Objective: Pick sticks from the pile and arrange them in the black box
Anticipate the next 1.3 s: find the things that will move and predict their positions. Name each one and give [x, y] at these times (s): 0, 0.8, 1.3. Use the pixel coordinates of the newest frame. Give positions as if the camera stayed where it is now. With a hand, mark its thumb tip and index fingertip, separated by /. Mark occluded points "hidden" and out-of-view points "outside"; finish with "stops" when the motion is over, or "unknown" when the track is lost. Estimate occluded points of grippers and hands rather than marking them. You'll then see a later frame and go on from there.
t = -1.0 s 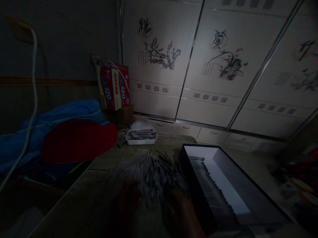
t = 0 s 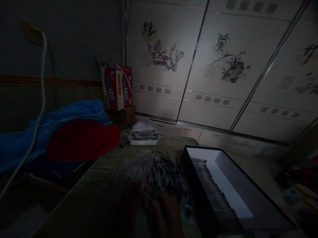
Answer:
left hand: [144, 181]/[147, 189] [135, 178]/[141, 181] [139, 181]/[139, 180]
right hand: [156, 200]/[153, 201] [163, 186]/[160, 190] [169, 206]/[167, 202]

